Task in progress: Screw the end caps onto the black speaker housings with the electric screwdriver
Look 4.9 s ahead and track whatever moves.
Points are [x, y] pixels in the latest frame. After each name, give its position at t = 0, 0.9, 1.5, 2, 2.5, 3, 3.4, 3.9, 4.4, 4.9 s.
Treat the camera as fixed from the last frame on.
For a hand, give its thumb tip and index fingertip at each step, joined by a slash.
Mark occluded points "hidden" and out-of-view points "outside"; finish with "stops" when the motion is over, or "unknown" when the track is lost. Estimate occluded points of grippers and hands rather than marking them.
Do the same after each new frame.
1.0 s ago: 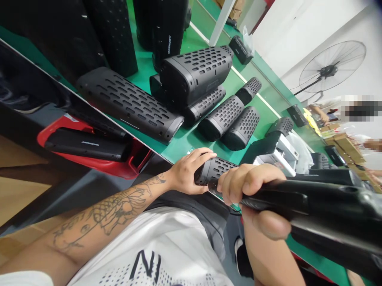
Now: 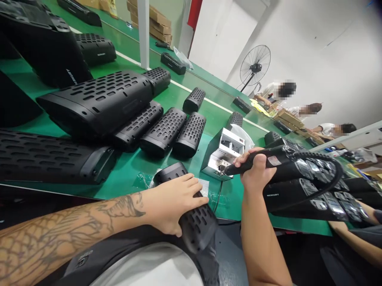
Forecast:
black electric screwdriver: [260, 160] [252, 183] [248, 187] [254, 157] [247, 189] [212, 187] [206, 180] [208, 185] [260, 157] [262, 177]
black perforated speaker housing: [186, 207] [174, 179] [175, 179] [177, 181] [179, 182] [180, 181] [177, 182] stops
left hand: [178, 235]/[206, 201] [191, 196]/[197, 167] [193, 197]/[198, 166] [192, 198]/[194, 166] [174, 196]/[184, 166] [176, 197]/[186, 166] [176, 199]/[186, 166] [176, 199]/[186, 167] [177, 199]/[184, 169] [158, 205]/[170, 168]
right hand: [261, 152]/[252, 154] [247, 192]/[232, 185] [250, 203]/[230, 188] [253, 149]/[247, 153] [284, 196]/[243, 176] [204, 209]/[194, 192] [192, 202]/[191, 183] [188, 220]/[187, 193] [258, 147]/[252, 151] [289, 175]/[265, 167]

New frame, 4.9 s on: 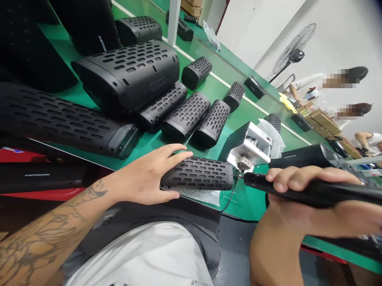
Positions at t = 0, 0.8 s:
black electric screwdriver: [313, 191] [193, 201]
left hand: [174, 190]/[190, 156] [174, 191]/[180, 156]

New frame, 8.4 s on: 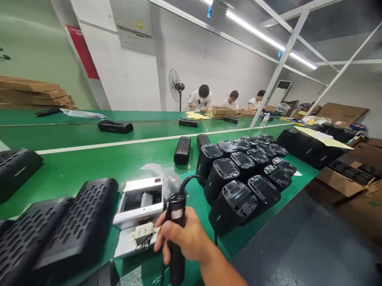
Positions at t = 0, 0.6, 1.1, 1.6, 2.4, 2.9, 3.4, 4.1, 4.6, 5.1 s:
black electric screwdriver: [176, 234] [192, 208] [152, 222] [101, 260] hidden outside outside [114, 245] outside hidden
right hand: [159, 230]/[156, 229] [216, 207]/[203, 194] [138, 232]/[148, 214] [79, 268]/[115, 239] unknown

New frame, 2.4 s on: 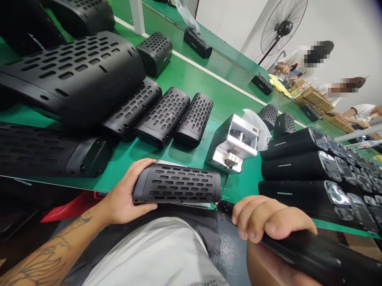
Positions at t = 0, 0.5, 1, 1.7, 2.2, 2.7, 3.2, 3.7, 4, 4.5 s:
black electric screwdriver: [298, 248] [268, 226] [250, 213] [287, 156] [295, 204] [225, 242] [219, 224] [292, 197] [272, 160] [313, 184]
left hand: [155, 196]/[152, 161] [151, 208]/[151, 164] [153, 207]/[151, 165] [152, 195]/[148, 162] [155, 197]/[151, 160] [160, 201]/[153, 160] [160, 201]/[153, 159] [157, 200]/[150, 163] [156, 195]/[150, 162] [136, 201]/[146, 162]

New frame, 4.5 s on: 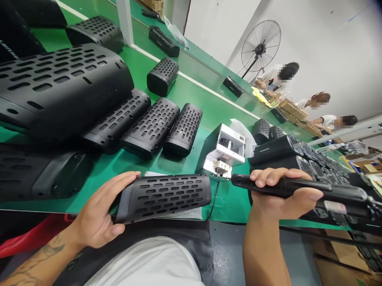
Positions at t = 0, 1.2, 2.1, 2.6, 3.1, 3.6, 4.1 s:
black electric screwdriver: [292, 189] outside hidden hidden [266, 168] [286, 180] [269, 182]
black perforated speaker housing: [164, 197] [168, 196] [158, 199] [162, 206] [161, 199] [160, 193] [164, 193]
left hand: [121, 221]/[133, 177] [147, 219]/[140, 174] [148, 230]/[142, 175] [150, 239]/[131, 195] unknown

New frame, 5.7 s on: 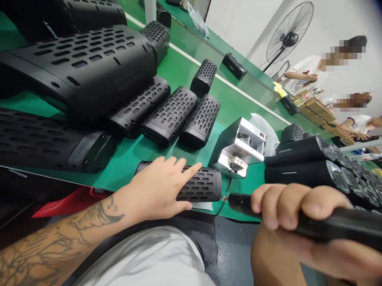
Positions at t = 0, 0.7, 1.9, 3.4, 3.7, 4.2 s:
black electric screwdriver: [313, 220] [300, 182] [221, 258] hidden hidden hidden
left hand: [187, 201]/[196, 166] [168, 201]/[186, 167] [174, 203]/[189, 166] [158, 203]/[155, 163] [159, 204]/[156, 163] [160, 206]/[158, 162]
right hand: [362, 241]/[298, 210] [318, 182]/[295, 172] unknown

